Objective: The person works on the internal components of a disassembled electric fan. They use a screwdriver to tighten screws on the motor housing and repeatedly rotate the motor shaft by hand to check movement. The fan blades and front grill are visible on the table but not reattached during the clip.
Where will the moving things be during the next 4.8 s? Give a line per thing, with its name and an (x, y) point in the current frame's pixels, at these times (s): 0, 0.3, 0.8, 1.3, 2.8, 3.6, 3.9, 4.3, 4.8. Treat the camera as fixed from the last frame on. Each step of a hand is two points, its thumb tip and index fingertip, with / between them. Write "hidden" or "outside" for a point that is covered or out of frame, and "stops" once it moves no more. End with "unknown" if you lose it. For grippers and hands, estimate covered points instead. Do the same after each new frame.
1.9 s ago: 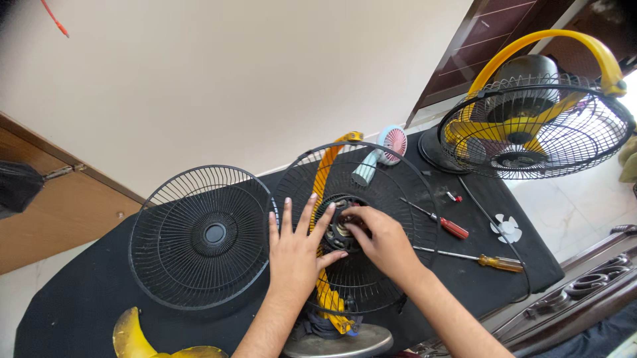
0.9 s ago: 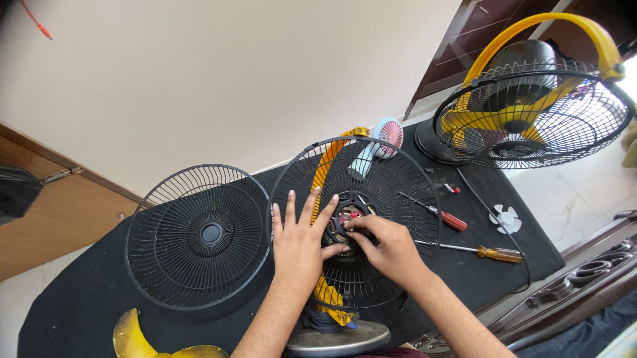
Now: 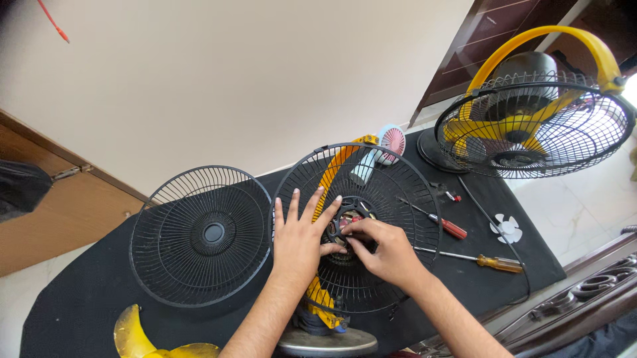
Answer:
left hand: (344, 252)/(339, 196) (343, 255)/(341, 195) (346, 250)/(340, 194) (345, 255)/(342, 197) (350, 244)/(334, 186) (354, 250)/(337, 188) (357, 245)/(334, 187) (357, 244)/(337, 182) (284, 237)/(277, 211)
right hand: (353, 240)/(348, 230) (350, 241)/(347, 232) (349, 241)/(351, 214) (351, 239)/(351, 227) (362, 236)/(352, 220) (361, 236)/(356, 224) (356, 230)/(356, 219) (356, 233)/(355, 219) (348, 242)/(346, 221)

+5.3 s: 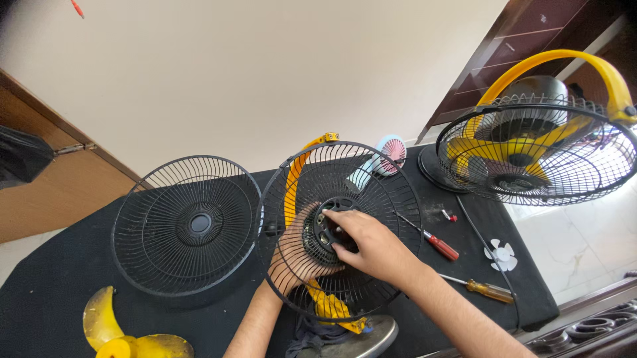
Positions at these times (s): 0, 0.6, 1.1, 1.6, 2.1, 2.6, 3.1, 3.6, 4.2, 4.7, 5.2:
left hand: (344, 269)/(319, 208) (344, 266)/(315, 209) (344, 268)/(314, 211) (334, 268)/(302, 216) (335, 272)/(312, 219) (338, 271)/(314, 220) (334, 272)/(309, 217) (328, 268)/(302, 218) (296, 253)/(301, 225) (288, 241)/(297, 228) (296, 218)/(312, 211)
right hand: (337, 247)/(327, 211) (333, 239)/(314, 204) (335, 240)/(316, 201) (327, 241)/(313, 202) (324, 242)/(310, 207) (323, 242)/(310, 208) (323, 244)/(312, 211) (321, 241)/(311, 209) (322, 241)/(311, 214) (324, 244)/(312, 217) (321, 247)/(308, 215)

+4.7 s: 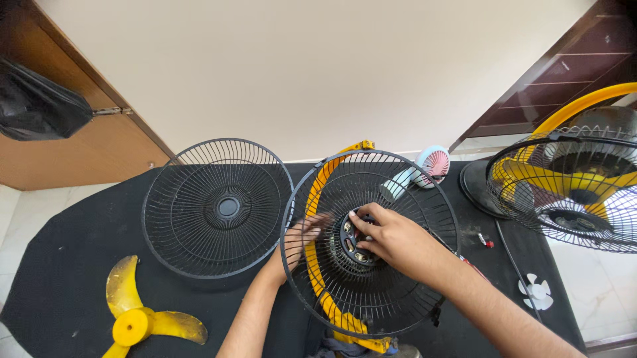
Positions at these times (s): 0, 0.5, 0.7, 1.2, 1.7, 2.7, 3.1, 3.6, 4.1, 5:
left hand: (313, 235)/(323, 223) (326, 214)/(342, 209) (325, 217)/(340, 210) (326, 217)/(341, 211) (326, 219)/(341, 212) (328, 222)/(340, 216) (326, 234)/(339, 219) (323, 231)/(336, 217) stops
right hand: (358, 247)/(349, 217) (353, 248)/(345, 214) (353, 248)/(346, 214) (349, 248)/(344, 211) (346, 258)/(344, 210) (349, 249)/(346, 211) (348, 246)/(344, 212) (343, 257)/(338, 213) (339, 238)/(333, 202) (330, 254)/(331, 197)

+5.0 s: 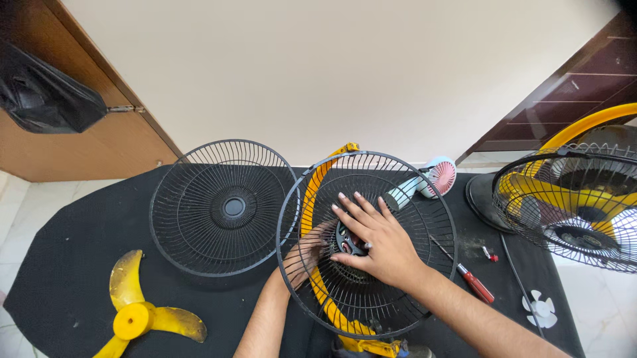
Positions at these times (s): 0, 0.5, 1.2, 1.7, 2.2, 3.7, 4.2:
left hand: (325, 236)/(339, 221) (323, 234)/(336, 219) (275, 267)/(288, 259) (153, 287)/(133, 275) (151, 256)/(142, 244) (341, 243)/(329, 229) (320, 220)/(316, 213)

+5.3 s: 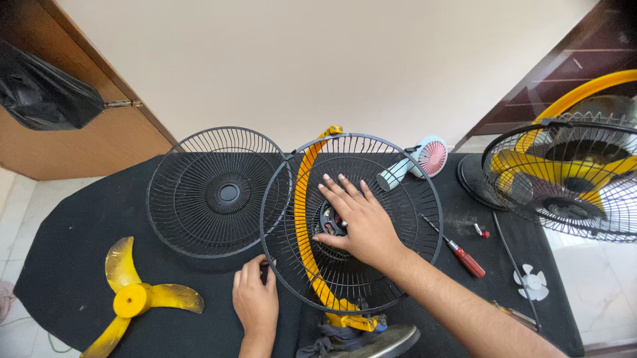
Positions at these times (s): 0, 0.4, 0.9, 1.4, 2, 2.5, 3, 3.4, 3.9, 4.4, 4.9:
left hand: (274, 266)/(263, 257) (343, 269)/(317, 209) (351, 260)/(338, 206) (281, 214)/(290, 207) (286, 189)/(297, 191) (286, 192)/(297, 193) (289, 192)/(297, 194) (290, 190)/(298, 193) (293, 186)/(299, 191) (294, 186)/(300, 190) (295, 181)/(302, 185)
right hand: (315, 241)/(323, 185) (314, 244)/(324, 183) (348, 236)/(342, 218) (337, 237)/(331, 227) (352, 238)/(349, 227) (353, 237)/(352, 225) (348, 241)/(346, 224) (348, 244)/(345, 230) (346, 242)/(341, 232) (337, 242)/(339, 229) (337, 239)/(342, 224)

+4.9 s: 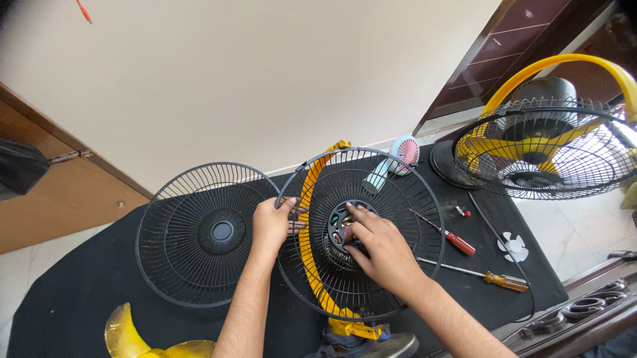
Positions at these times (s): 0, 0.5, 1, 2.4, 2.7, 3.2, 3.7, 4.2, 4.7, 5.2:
small screw: hidden hidden hidden hidden hidden (326, 228) (337, 230) (339, 229) (336, 226) hidden
left hand: (292, 200)/(299, 202) (296, 197)/(301, 203) (297, 196)/(300, 201) (276, 308)/(273, 297) (291, 292)/(284, 284) (322, 237)/(320, 228) (335, 230)/(332, 223) (333, 232)/(333, 226) (333, 231)/(331, 221) (324, 210)/(321, 204)

